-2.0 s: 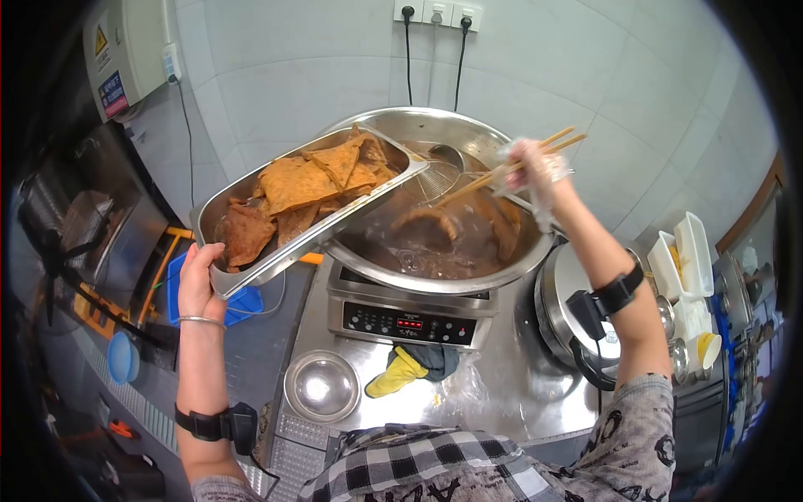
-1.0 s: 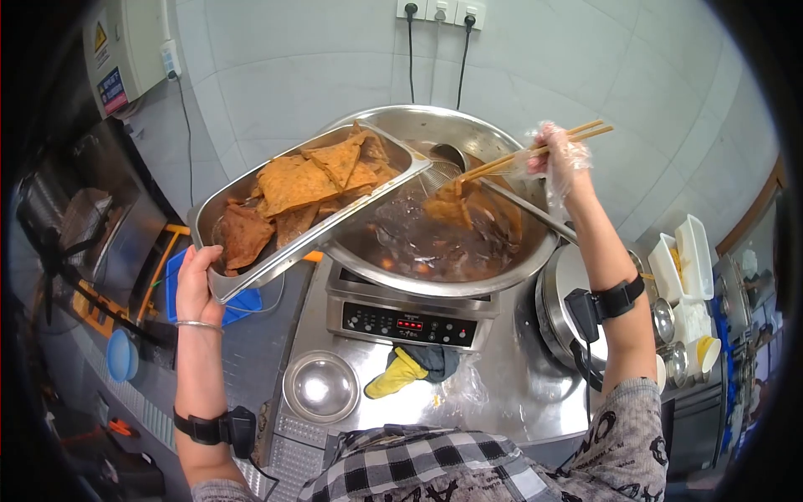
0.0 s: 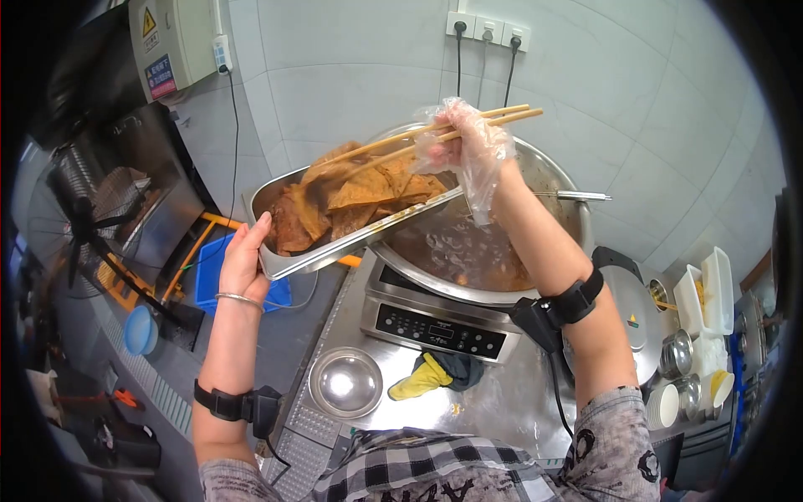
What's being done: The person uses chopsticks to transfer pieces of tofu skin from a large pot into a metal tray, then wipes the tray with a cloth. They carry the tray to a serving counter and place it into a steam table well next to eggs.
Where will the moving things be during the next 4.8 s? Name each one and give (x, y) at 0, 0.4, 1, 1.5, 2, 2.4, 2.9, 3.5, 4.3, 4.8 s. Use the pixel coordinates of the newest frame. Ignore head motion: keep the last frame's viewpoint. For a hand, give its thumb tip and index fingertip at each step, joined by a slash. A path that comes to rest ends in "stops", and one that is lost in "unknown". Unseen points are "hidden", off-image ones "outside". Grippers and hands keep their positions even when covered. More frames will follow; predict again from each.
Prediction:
pair of long wooden chopsticks: (427, 136) (535, 99) (465, 143) (461, 157) (498, 127) (547, 97) (495, 91) (542, 98) (532, 201) (552, 193)
folded sheet of tofu skin: (322, 179) (313, 188) (313, 189) (312, 191) (310, 192) (308, 193) (297, 202) hidden hidden hidden
long strip of tofu skin: hidden hidden hidden (441, 174) (453, 161) (475, 122) (365, 129) (361, 172) stops
left hand: (266, 216)/(268, 213) (259, 222)/(257, 214) (252, 233)/(251, 226) (252, 235)/(250, 228) (252, 238)/(251, 231) (256, 242)/(257, 229) stops
right hand: (456, 105)/(445, 116) (562, 72)/(545, 87) (456, 159)/(456, 153) (456, 144)/(453, 152) (498, 113)/(492, 123) (553, 77)/(544, 87) (516, 69)/(505, 78) (549, 54)/(547, 78) (523, 190)/(522, 202) (558, 174)/(556, 182)

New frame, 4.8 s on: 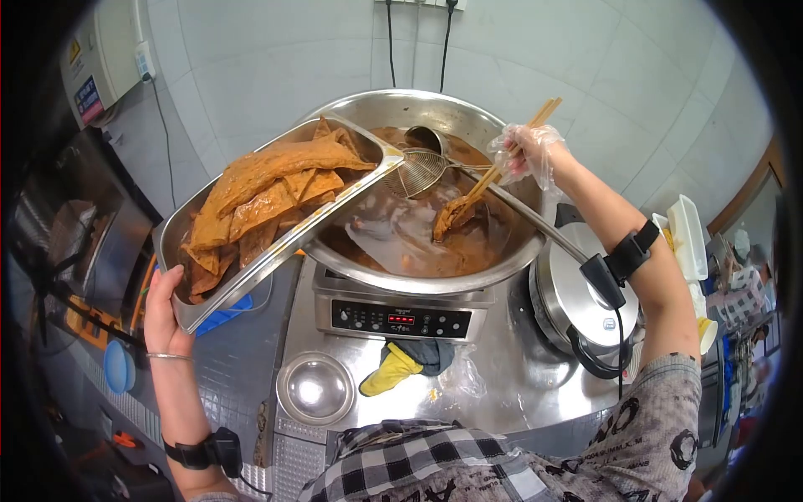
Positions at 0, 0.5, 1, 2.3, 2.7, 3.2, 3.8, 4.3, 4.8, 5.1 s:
pair of long wooden chopsticks: (504, 158) (493, 160) (487, 172) (451, 134) (435, 165) (509, 195) (568, 158) (497, 82) (482, 148) (454, 157)
long strip of tofu skin: (274, 166) (272, 164) (275, 165) (277, 165) (268, 167) (265, 170) (262, 170) (258, 176) (253, 177) (251, 179)
triangular piece of tofu skin: hidden hidden hidden hidden hidden (410, 222) (426, 163) (332, 106) (327, 152) (320, 155)
right hand: (509, 136)/(508, 145) (491, 141)/(490, 156) (489, 139)/(488, 157) (451, 120)/(444, 129) (419, 160)/(423, 170) (515, 174)/(508, 179) (603, 149)/(586, 146) (546, 77)/(528, 74) (506, 128)/(488, 133) (446, 138)/(434, 140)

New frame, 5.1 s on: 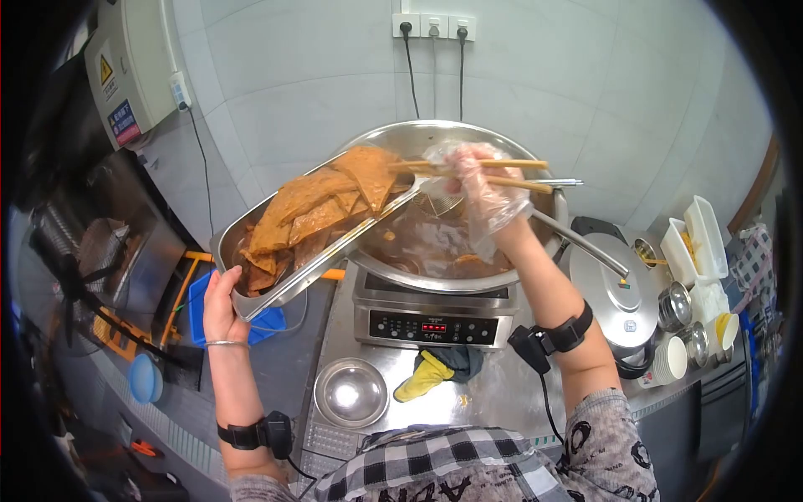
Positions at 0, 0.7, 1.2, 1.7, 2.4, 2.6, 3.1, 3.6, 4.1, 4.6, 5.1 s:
pair of long wooden chopsticks: (470, 172) (459, 196) (445, 173) (457, 179) (509, 162) (500, 173) (477, 195) (471, 198) (514, 166) (521, 95) (361, 154)
wide sheet of tofu skin: hidden hidden hidden hidden (451, 252) (447, 251) (435, 246) (424, 242) (432, 214) (416, 121) (252, 231)
left hand: (236, 268)/(237, 259) (237, 271)/(237, 260) (237, 269)/(237, 259) (236, 270)/(236, 260) (235, 268)/(235, 260) (237, 269)/(237, 260) (237, 268)/(237, 258) (238, 267)/(236, 261) (236, 267)/(238, 257) (233, 260)/(235, 254) (229, 252)/(236, 253)
right hand: (463, 157)/(455, 159) (450, 182)/(451, 186) (440, 162)/(435, 166) (453, 168)/(448, 176) (508, 142)/(505, 157) (503, 151)/(501, 165) (466, 191)/(459, 196) (469, 185)/(465, 193) (523, 150)/(514, 157) (559, 81)/(544, 83) (361, 129)/(352, 142)

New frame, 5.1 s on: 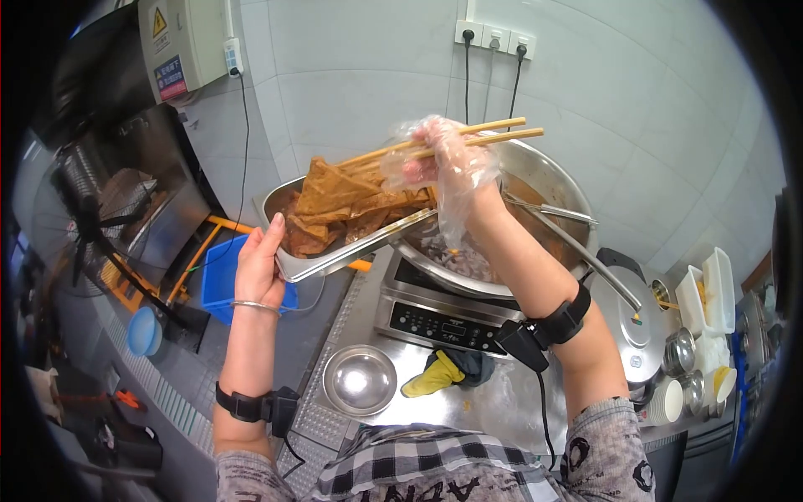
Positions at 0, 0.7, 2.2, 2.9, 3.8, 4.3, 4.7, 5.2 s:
rectangular steel tray: (351, 217) (371, 213) (365, 211) (367, 208) (369, 212) (377, 210) (391, 265) (485, 416)
pair of long wooden chopsticks: (433, 146) (562, 207) (589, 150) (586, 147) (518, 156) (518, 149) (572, 237) (635, 438)
wide sheet of tofu skin: (322, 195) (325, 204) (320, 207) (319, 208) (316, 211) (312, 210) (319, 248) (420, 410)
ragged brown piece of tofu skin: hidden hidden (509, 156) (416, 162) (415, 164) (422, 160) (444, 216) (521, 398)
left hand: (277, 216)/(283, 219) (283, 221)/(286, 216) (284, 229)/(286, 219) (285, 232)/(288, 225) (281, 236)/(282, 227) (281, 241)/(282, 227) (267, 288)/(276, 264) (369, 430)/(378, 404)
right hand: (439, 123)/(425, 133) (563, 189)/(553, 197) (603, 137)/(596, 142) (599, 124)/(583, 121) (519, 135)/(515, 147) (493, 150)/(485, 162) (544, 229)/(521, 243) (622, 426)/(600, 429)

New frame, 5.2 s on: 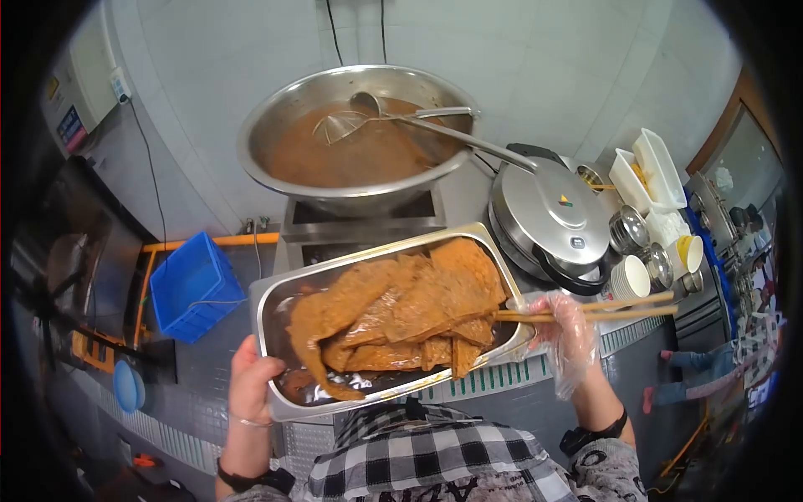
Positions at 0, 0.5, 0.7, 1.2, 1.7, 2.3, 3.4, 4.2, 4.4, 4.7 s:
rectangular steel tray: (386, 320) (495, 359) (492, 340) (492, 322) (492, 322) (488, 322) (469, 330) stops
pair of long wooden chopsticks: (585, 310) (598, 369) (589, 359) (586, 341) (586, 341) (582, 336) (538, 409) stops
yellow and gray cloth: (379, 300) (379, 300) (379, 300) (385, 302) (496, 407) (516, 363) (532, 356) (454, 287) (517, 305) (551, 306)
wide sheet of tofu skin: (316, 329) (457, 362) (456, 339) (457, 321) (457, 321) (458, 319) (431, 317) stops
ragged brown piece of tofu skin: (420, 291) (525, 348) (523, 331) (523, 314) (523, 314) (511, 311) (483, 338) stops
left hand: (282, 366)/(281, 336) (430, 378)/(432, 363) (435, 347)/(433, 339) (371, 298)/(373, 285) (492, 407)/(502, 390) (432, 347)/(433, 349) (393, 316)/(396, 323) (390, 320)/(394, 328) (391, 319)/(395, 329) (391, 318)/(393, 322)
right hand: (562, 300)/(538, 309) (586, 360)/(574, 360) (574, 349)/(564, 346) (580, 330)/(578, 323) (512, 409)/(510, 379) (517, 362)/(532, 354) (536, 369)/(541, 350) (476, 289)/(458, 282) (535, 308)/(520, 302) (567, 313)/(565, 301)

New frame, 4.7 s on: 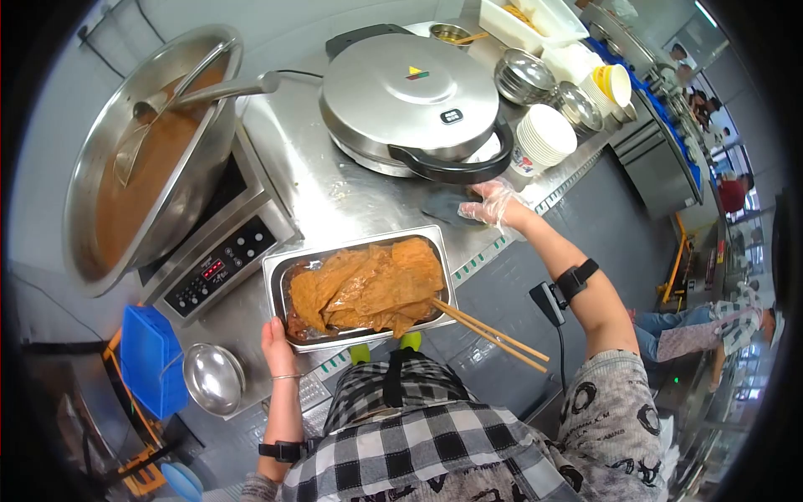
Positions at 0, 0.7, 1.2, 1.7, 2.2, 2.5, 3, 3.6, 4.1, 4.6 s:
rectangular steel tray: (360, 289) (364, 301) (524, 336) (627, 316) (670, 274) (684, 252) (697, 214) (711, 212) (716, 195) (717, 184)
pair of long wooden chopsticks: (489, 334) (494, 350) (579, 415) (648, 393) (677, 353) (691, 321) (706, 269) (717, 257) (725, 233) (730, 216)
wide sheet of tofu skin: (309, 295) (317, 305) (496, 325) (621, 300) (669, 254) (683, 234) (697, 199) (712, 199) (716, 184) (718, 175)
ragged brown piece of tofu skin: (395, 279) (398, 292) (535, 338) (635, 324) (672, 287) (683, 265) (696, 225) (709, 221) (715, 200) (717, 186)
left hand: (273, 318)/(280, 318) (263, 283)/(274, 284) (444, 286)/(447, 298) (611, 266)/(612, 272) (663, 226)/(663, 229) (676, 212)/(676, 214) (692, 181)/(693, 182) (705, 184)/(706, 185) (710, 172)/(712, 173) (713, 166)/(714, 167)
right hand: (471, 213)/(463, 197) (467, 319)/(464, 306) (584, 381)/(582, 369) (657, 360)/(653, 355) (686, 320)/(682, 317) (699, 293)/(695, 291) (710, 245)/(707, 245) (723, 235)/(722, 235) (729, 213)/(727, 213) (730, 199)/(729, 198)

